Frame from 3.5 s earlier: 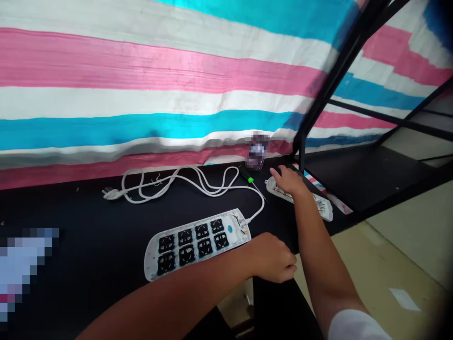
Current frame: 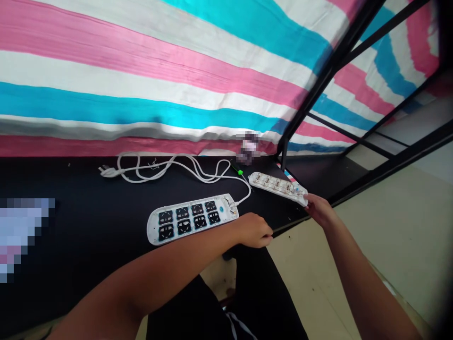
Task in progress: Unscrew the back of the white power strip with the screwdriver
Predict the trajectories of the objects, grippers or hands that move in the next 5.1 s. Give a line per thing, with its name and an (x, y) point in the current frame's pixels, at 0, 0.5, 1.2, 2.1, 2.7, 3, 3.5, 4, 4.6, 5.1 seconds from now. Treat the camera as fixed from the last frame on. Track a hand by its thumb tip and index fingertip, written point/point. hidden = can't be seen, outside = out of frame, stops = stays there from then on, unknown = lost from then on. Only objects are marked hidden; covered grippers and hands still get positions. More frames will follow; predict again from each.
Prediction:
white power strip back cover: (279, 188) (279, 174) (277, 148) (246, 140) (207, 196) (194, 211) (200, 216) (201, 217) (199, 214) (196, 215)
white power strip body with cord: (193, 218) (193, 218) (193, 218) (193, 218) (193, 218) (193, 218) hidden hidden (198, 230) (195, 231)
left hand: (270, 239)/(263, 240) (269, 239)/(261, 240) (274, 236)/(267, 238) (180, 161)/(208, 170) (154, 195)/(162, 188) (141, 232)/(136, 217) (167, 248)/(150, 215) (168, 253)/(162, 207) (167, 247)/(162, 201) (167, 242)/(165, 201)
right hand: (302, 196)/(303, 194) (306, 175)/(304, 175) (289, 132)/(289, 130) (266, 109)/(258, 101) (261, 196)/(252, 192) (245, 204)/(242, 200) (242, 211)/(238, 206) (241, 226)/(236, 193) (237, 225)/(226, 190) (232, 226)/(223, 193)

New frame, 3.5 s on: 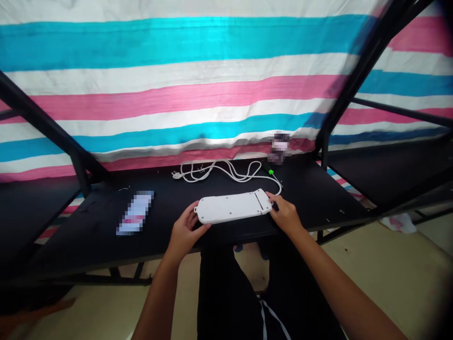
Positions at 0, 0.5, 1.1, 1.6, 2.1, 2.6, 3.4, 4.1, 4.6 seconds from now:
left hand: (210, 225)/(199, 203) (211, 230)/(207, 198) (210, 225)/(206, 193) (210, 222)/(208, 194) stops
right hand: (271, 206)/(266, 201) (268, 218)/(263, 189) (264, 217)/(253, 186) (260, 218)/(252, 189) (259, 217)/(252, 189) (259, 218)/(252, 190) (255, 220)/(251, 191) (243, 219)/(244, 190) (266, 169)/(267, 165)

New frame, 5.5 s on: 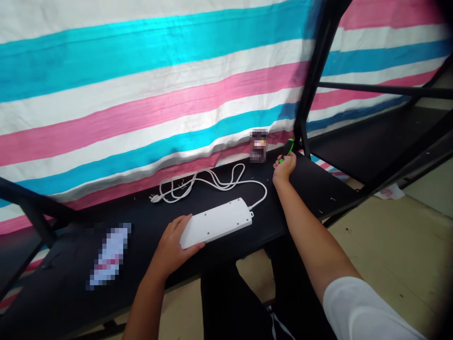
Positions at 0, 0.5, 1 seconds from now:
white power strip back cover: (216, 222) (221, 215) (223, 213)
white power strip body with cord: (218, 235) (235, 225) (237, 223)
left hand: (200, 240)/(191, 216) (228, 231)/(227, 203) (234, 227)/(231, 205)

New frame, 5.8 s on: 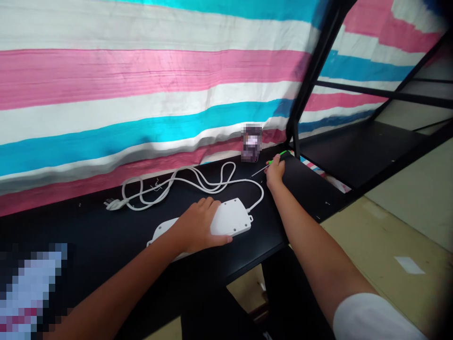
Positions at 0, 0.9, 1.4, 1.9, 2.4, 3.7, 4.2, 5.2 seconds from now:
green and black screwdriver: (271, 162) (270, 162) (271, 161) (270, 159) (253, 164) (247, 167) (244, 169) (242, 171)
left hand: (229, 239)/(221, 211) (229, 239)/(221, 212) (230, 239)/(221, 212) (230, 238)/(222, 209) (227, 236)/(221, 205) (225, 234)/(229, 196) (220, 242)/(231, 200) (218, 244)/(231, 202)
right hand: (278, 154)/(273, 159) (277, 154)/(272, 159) (277, 154)/(273, 159) (275, 150)/(271, 156) (253, 150)/(254, 159) (244, 155)/(247, 161) (240, 159)/(243, 163) (237, 159)/(241, 166)

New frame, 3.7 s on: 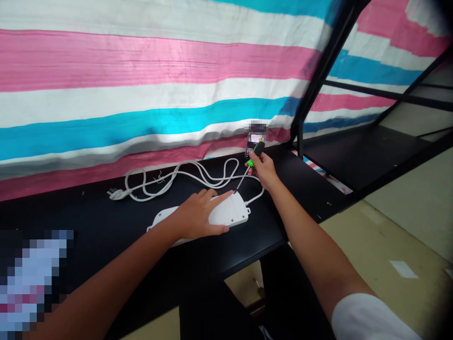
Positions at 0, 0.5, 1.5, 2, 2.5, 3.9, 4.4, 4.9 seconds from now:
left hand: (227, 228)/(232, 191) (221, 236)/(234, 195) (220, 237)/(234, 198) (220, 236)/(234, 198) (220, 237)/(235, 198) (221, 236)/(236, 199) (221, 236)/(235, 200) (220, 236)/(230, 200)
right hand: (249, 151)/(251, 157) (245, 155)/(247, 160) (242, 155)/(245, 162) (243, 155)/(246, 162) (245, 156)/(246, 161) (249, 154)/(249, 160) (253, 156)/(251, 159) (254, 161)/(251, 160)

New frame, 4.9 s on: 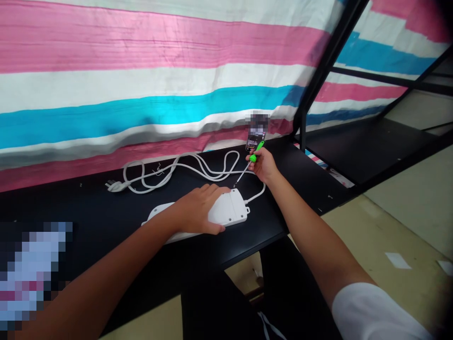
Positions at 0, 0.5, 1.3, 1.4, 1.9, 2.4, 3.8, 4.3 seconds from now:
right hand: (255, 153)/(252, 152) (252, 155)/(250, 154) (252, 155)/(249, 154) (252, 156)/(249, 154) (250, 156)/(248, 155) (249, 156)/(247, 156) stops

